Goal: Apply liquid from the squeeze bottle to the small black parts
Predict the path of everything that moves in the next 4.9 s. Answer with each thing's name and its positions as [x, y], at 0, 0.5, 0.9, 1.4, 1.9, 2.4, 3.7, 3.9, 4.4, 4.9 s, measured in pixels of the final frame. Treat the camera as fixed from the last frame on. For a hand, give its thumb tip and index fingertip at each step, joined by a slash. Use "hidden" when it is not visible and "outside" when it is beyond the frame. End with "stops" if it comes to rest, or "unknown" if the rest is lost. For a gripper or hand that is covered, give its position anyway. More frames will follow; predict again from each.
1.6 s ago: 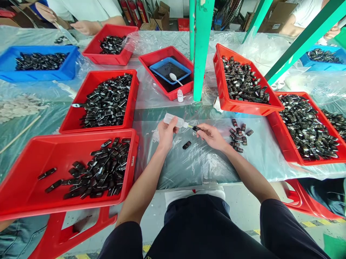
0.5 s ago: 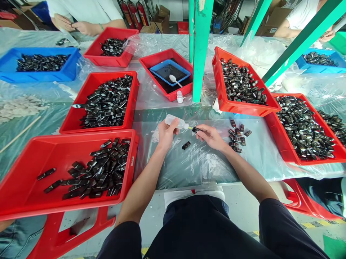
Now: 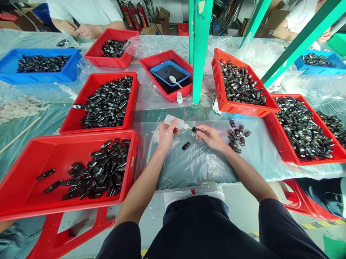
translucent squeeze bottle: [175, 122] [174, 121] [174, 122] [175, 122] [174, 122] [174, 122] [166, 119] stops
small black part: [196, 130] [196, 128] [197, 128] [197, 128] [197, 128] [197, 128] [187, 147] [187, 148] [185, 146] [185, 146]
left hand: [178, 117]/[178, 124] [177, 116]/[178, 123] [177, 117]/[178, 124] [177, 117]/[178, 125] [177, 117]/[177, 124] [178, 117]/[178, 124] [162, 109]/[167, 119] stops
right hand: [196, 132]/[193, 132] [197, 131]/[192, 126] [197, 132]/[193, 126] [196, 131]/[193, 126] [196, 132]/[193, 126] [196, 132]/[193, 126] [186, 151]/[183, 149] [187, 152]/[184, 148] [214, 131]/[215, 131] [229, 125]/[230, 123]

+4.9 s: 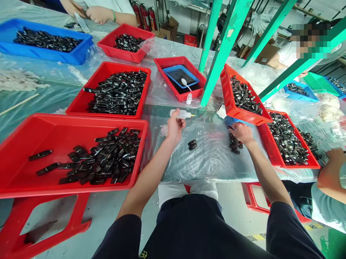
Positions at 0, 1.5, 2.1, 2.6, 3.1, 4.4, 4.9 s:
translucent squeeze bottle: [181, 114] [181, 114] [184, 116] [186, 117] [188, 118] stops
small black part: [231, 128] [210, 129] [204, 125] stops
left hand: [178, 105]/[181, 115] [179, 107]/[182, 115] [184, 108]/[185, 118] [188, 111]/[187, 120] [192, 113]/[190, 121] [194, 114]/[191, 121] [195, 114]/[191, 122]
right hand: [230, 129]/[230, 128] [205, 128]/[208, 133] [204, 128]/[202, 125] [206, 127]/[203, 126] stops

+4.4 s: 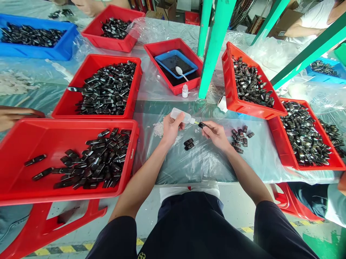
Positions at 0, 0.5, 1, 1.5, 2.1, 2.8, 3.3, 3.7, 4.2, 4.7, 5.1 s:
translucent squeeze bottle: [182, 117] [182, 117] [181, 115] [181, 115] [181, 115] [174, 112] [174, 111] [170, 109] [173, 112] [173, 112] [170, 111]
small black part: [202, 125] [201, 126] [202, 123] [203, 123] [203, 123] [202, 123] [187, 143] [184, 145] stops
small black part: hidden hidden hidden hidden hidden hidden hidden hidden [234, 134] [213, 132] [207, 118]
left hand: [186, 111]/[185, 119] [186, 112]/[184, 120] [184, 111]/[185, 116] [183, 111]/[184, 117] [184, 111]/[184, 118] [174, 103]/[177, 114] [169, 100]/[174, 113] [166, 99]/[172, 110] [170, 101]/[175, 112] [168, 101]/[174, 112] [165, 102]/[171, 112]
right hand: [203, 127]/[198, 126] [203, 128]/[198, 126] [205, 125]/[197, 119] [204, 127]/[199, 120] [204, 126]/[199, 120] [202, 127]/[199, 122] [190, 141]/[187, 137] [226, 130]/[226, 132] [232, 135]/[234, 134] [211, 131]/[217, 131] [203, 119]/[205, 121]

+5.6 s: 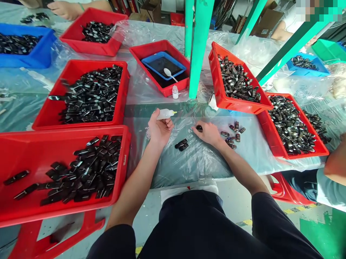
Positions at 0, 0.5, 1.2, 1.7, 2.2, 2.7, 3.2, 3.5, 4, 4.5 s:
translucent squeeze bottle: [163, 114] [170, 115] [173, 117] stops
left hand: [159, 105]/[166, 114] [167, 107]/[171, 116] [172, 109]/[174, 118] [174, 111]/[174, 118] [176, 113]/[175, 119] [177, 113]/[175, 120] [177, 114]/[176, 120] stops
right hand: [194, 127]/[196, 129] [197, 125]/[195, 122] [197, 126]/[192, 124] [196, 127]/[191, 125] [197, 128]/[191, 125] [197, 128]/[191, 126] [196, 128]/[191, 126] [199, 124]/[190, 126] [195, 127]/[192, 121] [196, 126]/[194, 121]

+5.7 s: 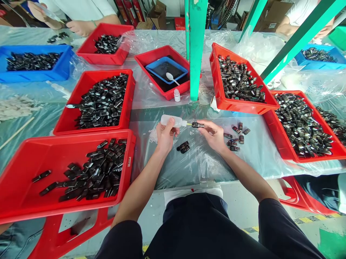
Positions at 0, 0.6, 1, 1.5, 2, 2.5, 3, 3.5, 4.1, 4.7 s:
translucent squeeze bottle: [172, 121] [173, 121] [165, 118] [165, 117] [165, 117] [166, 118] [164, 118] [165, 117] [171, 120] [172, 120]
small black part: [196, 125] [196, 125] [193, 127] [182, 141] stops
small black part: hidden hidden hidden hidden [227, 134] [216, 135] [195, 129] [202, 128] [196, 124] [196, 123]
left hand: [174, 117]/[177, 123] [176, 116]/[177, 124] [163, 110]/[170, 120] [161, 109]/[168, 120] [162, 108]/[168, 120] [163, 110]/[168, 119] [162, 109]/[166, 118] [163, 110]/[166, 118] [170, 111]/[173, 122] [172, 112]/[174, 122]
right hand: [197, 128]/[195, 123] [197, 128]/[195, 123] [193, 132]/[191, 127] [188, 136]/[185, 133] [228, 137]/[228, 135] [216, 138]/[210, 135] [191, 130]/[192, 130] [193, 127]/[196, 128] [194, 125]/[191, 122] [195, 125]/[192, 122]

